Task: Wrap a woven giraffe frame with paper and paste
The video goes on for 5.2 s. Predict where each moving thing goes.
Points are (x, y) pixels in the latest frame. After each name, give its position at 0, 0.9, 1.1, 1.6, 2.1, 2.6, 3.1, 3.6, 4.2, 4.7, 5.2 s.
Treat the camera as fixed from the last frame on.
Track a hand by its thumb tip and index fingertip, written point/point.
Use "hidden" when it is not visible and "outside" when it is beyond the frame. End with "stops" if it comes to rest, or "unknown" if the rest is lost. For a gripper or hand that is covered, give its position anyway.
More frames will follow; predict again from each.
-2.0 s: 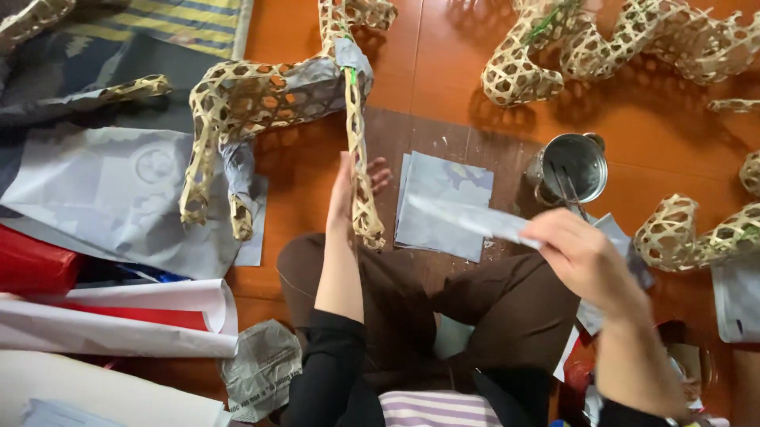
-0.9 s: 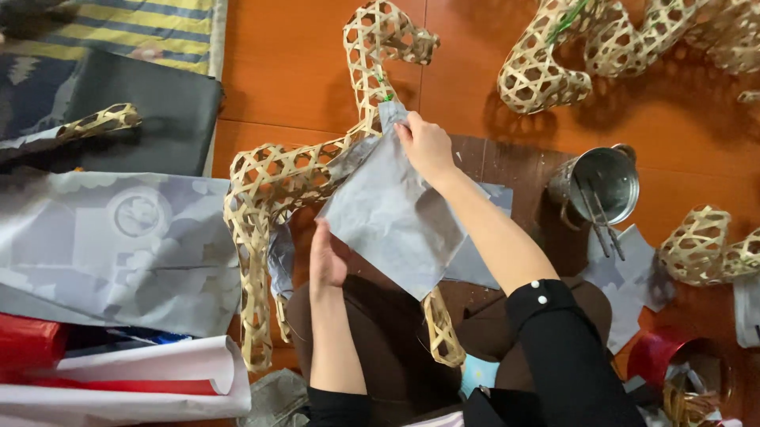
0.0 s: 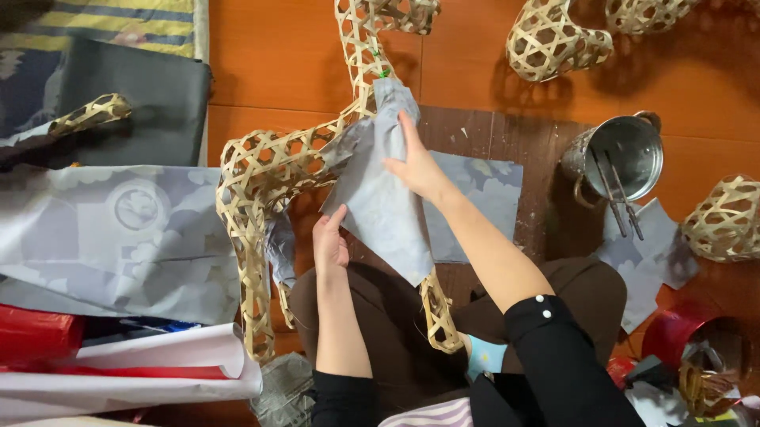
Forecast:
woven bamboo giraffe frame: (315, 154) (343, 145) (344, 142) (339, 153) (326, 184) (315, 181) (272, 165) (272, 170) (368, 224) (641, 336) (567, 400)
small grey patterned paper sheet: (382, 196) (426, 187) (435, 186) (432, 183) (416, 197) (414, 192) (392, 224) (390, 228) (453, 236) (630, 182) (596, 226)
left hand: (343, 206)/(329, 216) (416, 151)/(394, 108) (413, 149)/(389, 108) (409, 162)/(379, 137) (405, 217)/(388, 197) (428, 176)/(420, 166) (392, 165)/(415, 185) (383, 165)/(408, 176) (248, 356)/(220, 346) (339, 245)/(328, 224) outside
right hand: (381, 162)/(399, 108) (436, 232)/(409, 245) (442, 214)/(416, 229) (415, 187)/(399, 189) (384, 215)/(397, 190) (429, 234)/(426, 227) (368, 161)/(371, 125) (351, 154)/(351, 118) (464, 339)/(463, 290) (576, 181)/(590, 152) (529, 250)/(520, 241)

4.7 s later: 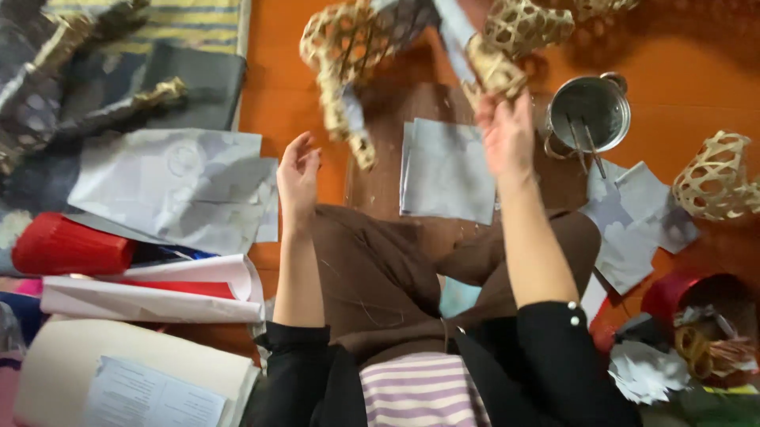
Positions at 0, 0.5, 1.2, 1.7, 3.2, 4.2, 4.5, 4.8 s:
woven bamboo giraffe frame: (374, 26) (389, 21) stops
small grey patterned paper sheet: (455, 21) (478, 27) stops
left hand: (312, 153)/(305, 136) outside/(400, 359) outside/(436, 415) outside/(443, 417) (185, 362)/(133, 341) (270, 306)/(269, 305) (370, 216)/(366, 209) (410, 200)/(402, 197)
right hand: (501, 98)/(519, 80) (497, 194)/(491, 188) (483, 197)/(477, 192) (483, 201)/(478, 196) (466, 216)/(462, 209) (467, 209)/(467, 208) (473, 212)/(463, 203) (574, 167)/(581, 151)

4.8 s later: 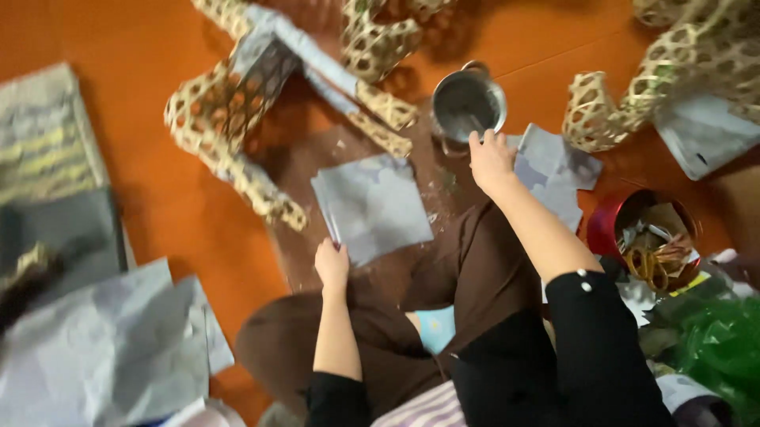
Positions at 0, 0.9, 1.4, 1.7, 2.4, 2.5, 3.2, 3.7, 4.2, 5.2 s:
small grey patterned paper sheet: (375, 208) (375, 208) (360, 197) (359, 202) (355, 200) (357, 205) (358, 195) stops
wooden paste tongs: (477, 128) (455, 140) (393, 214) (357, 182) (323, 195) (344, 231) (396, 212) (408, 228) (470, 131) (399, 201)
left hand: (345, 246)/(337, 247) (336, 242)/(329, 244) (339, 239)/(335, 240) (337, 245)/(332, 247) (332, 243)/(333, 248) (329, 241)/(333, 249) (345, 245)/(344, 241) (348, 242)/(346, 237) stops
right hand: (474, 154)/(473, 138) (451, 173)/(443, 171) (425, 240)/(416, 228) (389, 216)/(378, 195) (359, 227)/(352, 210) (378, 259)/(373, 246) (421, 244)/(419, 229) (438, 244)/(437, 241) (472, 147)/(474, 146) (419, 229)/(416, 222)

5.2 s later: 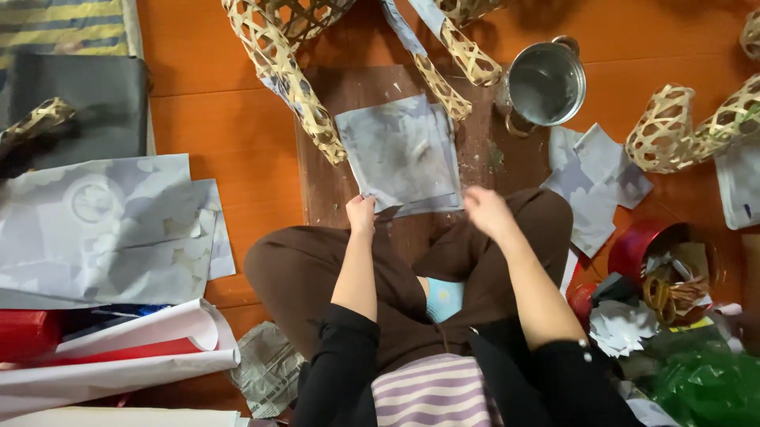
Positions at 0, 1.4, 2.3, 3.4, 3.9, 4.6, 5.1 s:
woven bamboo giraffe frame: (299, 14) (299, 14) (299, 14) (299, 14) outside outside (317, 83)
small grey patterned paper sheet: (427, 14) (427, 14) (427, 14) (427, 14) outside outside (410, 48)
small grey patterned paper sheet: (395, 154) (404, 155) (404, 155) (404, 155) (414, 159) (419, 137) (484, 270)
wooden paste tongs: (442, 170) (519, 133) (548, 123) stops
left hand: (375, 199)/(371, 194) (375, 223)/(349, 202) (249, 357)/(246, 357) (313, 197)/(312, 191) (306, 114)/(315, 114) (314, 100)/(324, 101) (352, 206)/(354, 202)
right hand: (456, 203)/(453, 195) (538, 139)/(509, 132) (509, 145)/(499, 142) (400, 202)/(402, 205) (404, 241)/(391, 222) (472, 183)/(472, 179) (532, 310)/(513, 305)

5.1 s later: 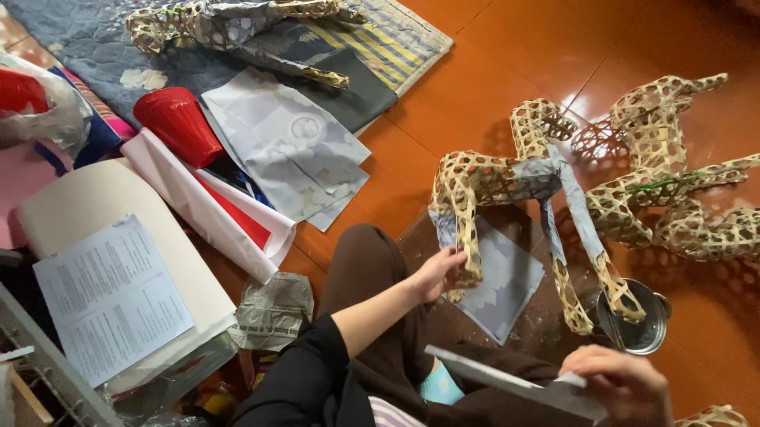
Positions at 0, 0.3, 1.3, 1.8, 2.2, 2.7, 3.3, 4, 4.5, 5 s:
woven bamboo giraffe frame: (505, 180) (502, 186) (511, 177) (508, 184) (515, 193) (521, 193) (512, 202) (507, 198) (514, 197) (518, 199)
small grey patterned paper sheet: (577, 208) (568, 219) (578, 224) (575, 230) (579, 238) (584, 242) (582, 258) (579, 253) (587, 245) (593, 240)
small grey patterned paper sheet: (517, 382) (500, 343) (442, 266) (434, 269) (432, 261) (440, 249) (440, 261) (439, 259) (448, 260) (452, 262)
left hand: (467, 254)/(467, 255) (446, 264)/(444, 252) (429, 213)/(428, 218) (424, 213)/(424, 219) (427, 208)/(427, 213) (473, 233)/(453, 210) (469, 255)/(457, 237) (473, 254)/(463, 238) (469, 249)/(460, 240) (471, 237)/(467, 232)
right hand: (585, 380)/(571, 370) (520, 267)/(518, 255) (476, 190)/(484, 173) (462, 217)/(472, 209) (470, 212)/(474, 213) (453, 232)/(459, 223) (472, 296)/(467, 292) (459, 250)/(461, 250) (457, 270)/(461, 264) (469, 287)/(458, 279)

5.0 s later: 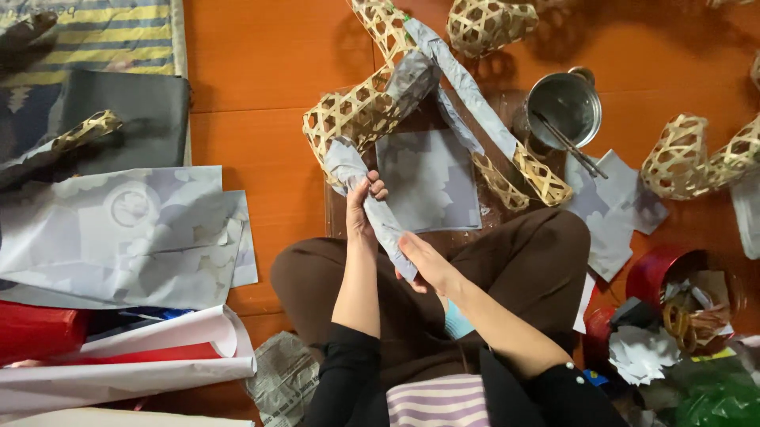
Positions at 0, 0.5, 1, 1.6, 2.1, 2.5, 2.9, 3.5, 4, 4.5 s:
woven bamboo giraffe frame: (380, 101) (342, 100) outside stops
small grey patterned paper sheet: (473, 97) (436, 69) outside stops
small grey patterned paper sheet: (375, 211) (357, 202) (275, 44) stops
long grey patterned paper sheet: hidden hidden hidden hidden hidden (198, 280) (198, 284) (153, 271) (138, 249) (364, 221)
left hand: (370, 179)/(363, 176) (336, 176)/(349, 165) (241, 222)/(239, 221) (197, 209)/(203, 208) (216, 219)/(219, 219) (217, 252)/(213, 249) (233, 278)/(234, 271) (214, 266)/(214, 268) (216, 233)/(212, 237) (450, 216)/(451, 205)
right hand: (402, 236)/(390, 231) (388, 254)/(389, 217) (341, 146)/(356, 107) (461, 216)/(451, 213) (457, 222)/(448, 217) (453, 226)/(445, 220) (445, 231)/(439, 225) (447, 231)/(441, 221) (441, 230)/(436, 219) (434, 228)/(432, 206)

